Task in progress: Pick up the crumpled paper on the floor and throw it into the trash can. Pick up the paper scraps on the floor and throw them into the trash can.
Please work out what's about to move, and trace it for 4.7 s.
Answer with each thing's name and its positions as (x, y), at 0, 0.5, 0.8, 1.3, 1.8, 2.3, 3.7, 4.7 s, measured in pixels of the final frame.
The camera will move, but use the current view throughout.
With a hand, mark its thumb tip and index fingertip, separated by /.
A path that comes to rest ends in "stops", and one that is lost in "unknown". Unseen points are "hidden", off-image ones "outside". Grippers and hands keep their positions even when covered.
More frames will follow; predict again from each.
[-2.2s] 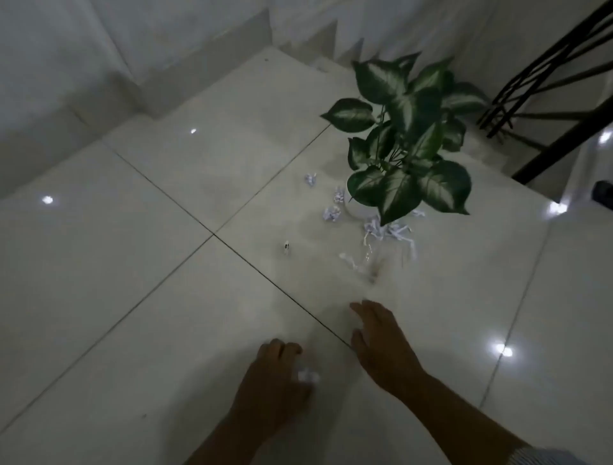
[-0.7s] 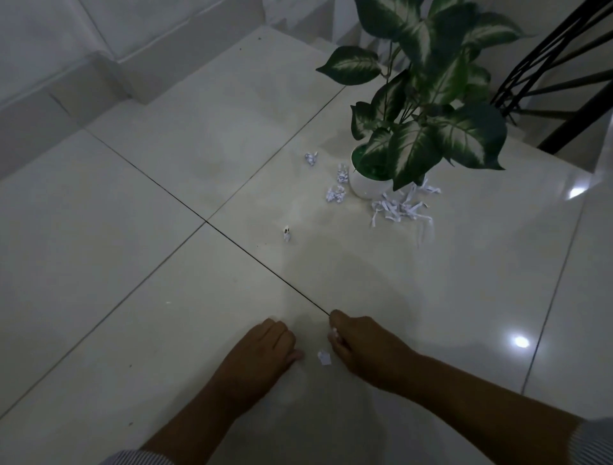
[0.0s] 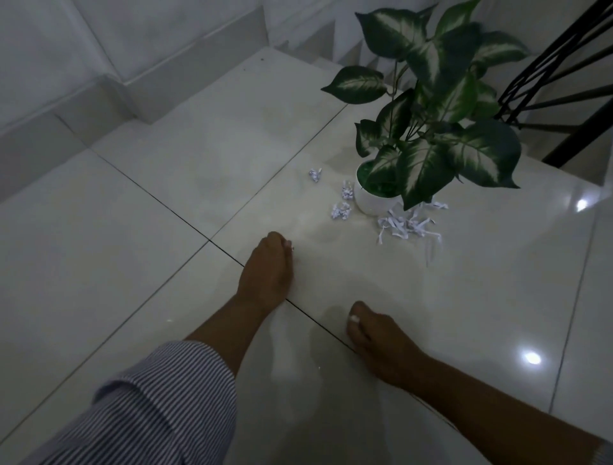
small white crumpled paper: (354, 318) (321, 261) (171, 238) hidden hidden hidden hidden hidden
left hand: (290, 247)/(285, 250) (272, 260)/(266, 272) (135, 278)/(129, 304) outside unknown
right hand: (347, 317)/(359, 329) (324, 264)/(329, 286) (226, 236)/(230, 263) outside unknown

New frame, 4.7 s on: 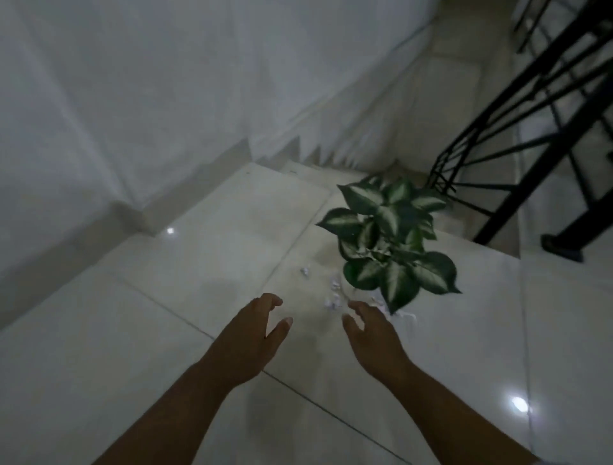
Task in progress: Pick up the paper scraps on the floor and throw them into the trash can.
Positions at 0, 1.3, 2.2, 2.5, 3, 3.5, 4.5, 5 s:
larger crumpled paper ball: (332, 303) (322, 314) (310, 347) (315, 352) hidden hidden hidden hidden
bunch of white paper strips: (379, 305) (377, 318) (312, 346) (317, 352) (336, 377) (156, 393) hidden hidden
small tangle of paper strips: hidden hidden hidden hidden (280, 379) outside hidden hidden
left hand: (289, 318)/(284, 300) (322, 311)/(322, 307) (310, 313)/(333, 330) (314, 334)/(327, 342) (260, 332)/(262, 357) outside unknown
right hand: (344, 317)/(347, 305) (375, 313)/(370, 314) (313, 315)/(310, 338) (320, 313)/(323, 334) (331, 323)/(327, 344) (134, 333)/(133, 362) unknown

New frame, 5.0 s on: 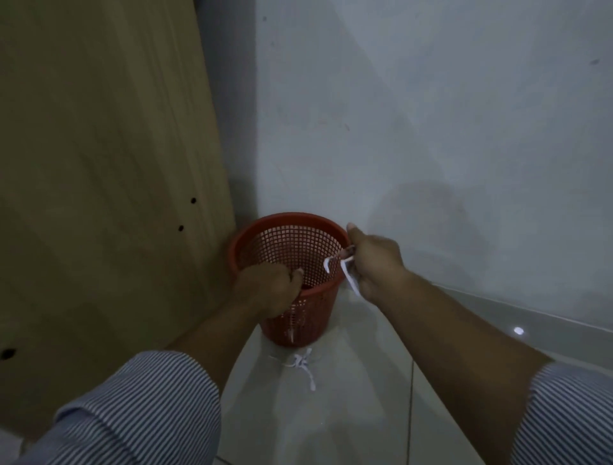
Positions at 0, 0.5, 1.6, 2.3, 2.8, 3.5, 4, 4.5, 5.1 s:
small tangle of paper strips: (302, 363) (302, 363) (293, 363) (308, 236) hidden hidden hidden hidden hidden
left hand: (304, 265)/(287, 287) (302, 266)/(289, 283) (304, 267)/(285, 288) (305, 272)/(303, 267) (305, 267)/(290, 279) (513, 358)/(498, 361) outside unknown
right hand: (347, 226)/(345, 245) (320, 218)/(305, 237) (309, 374)/(299, 366) (316, 242)/(307, 237) (320, 253)/(312, 231) (597, 361)/(585, 334) unknown

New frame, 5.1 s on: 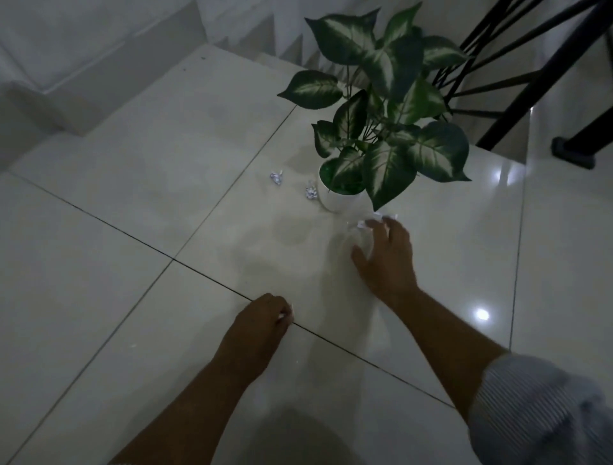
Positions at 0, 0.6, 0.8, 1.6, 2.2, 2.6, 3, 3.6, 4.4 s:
bunch of white paper strips: (374, 223) (356, 232) (346, 243) (72, 288) hidden hidden hidden hidden hidden
small white paper scrap: (283, 315) (252, 287) (244, 291) hidden hidden hidden hidden hidden hidden
left hand: (291, 312)/(288, 321) (258, 282)/(254, 291) (243, 285)/(243, 287) outside/(35, 335) unknown
right hand: (354, 249)/(369, 222) (364, 237)/(355, 231) (351, 251)/(342, 242) (86, 260)/(50, 310) unknown

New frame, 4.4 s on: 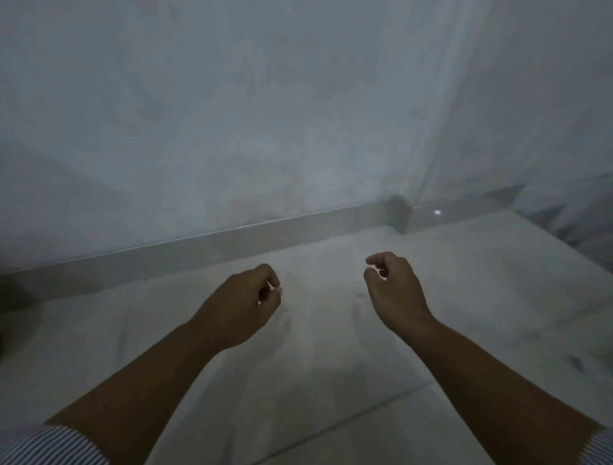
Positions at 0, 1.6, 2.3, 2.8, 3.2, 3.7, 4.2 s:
crumpled paper ball: (577, 363) hidden (505, 417) (385, 359) (85, 284) outside hidden
crumpled paper ball: hidden (604, 399) outside (499, 409) (234, 279) outside outside
left hand: (280, 288)/(278, 290) (557, 368)/(559, 371) (513, 414)/(509, 419) (390, 361)/(392, 367) (91, 284)/(95, 286) outside outside
right hand: (370, 267)/(365, 259) outside outside (509, 413)/(509, 419) (227, 273)/(226, 279) outside outside

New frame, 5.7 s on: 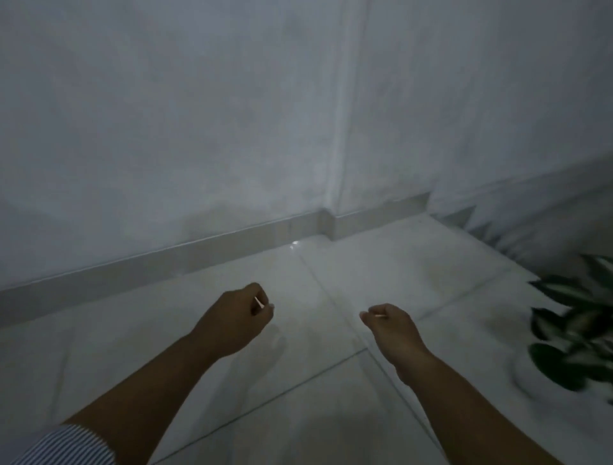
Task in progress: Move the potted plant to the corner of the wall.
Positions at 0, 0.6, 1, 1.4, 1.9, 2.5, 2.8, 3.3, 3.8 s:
leafy plant in white pot: (573, 331) (573, 331) (599, 332) (505, 301) (343, 221) (254, 195) (254, 206) (252, 212) (248, 210)
left hand: (273, 304)/(266, 309) (442, 390)/(429, 358) (417, 409)/(408, 366) (408, 386)/(394, 350) (283, 303)/(291, 273) (227, 251)/(237, 250) (227, 251)/(240, 251) (233, 258)/(246, 257) (229, 254)/(238, 258)
right hand: (362, 312)/(366, 313) (530, 397)/(577, 401) (515, 361)/(541, 362) (444, 351)/(455, 340) (299, 287)/(319, 265) (230, 256)/(241, 240) (232, 260)/(245, 243) (241, 271)/(248, 252) (244, 271)/(256, 250)

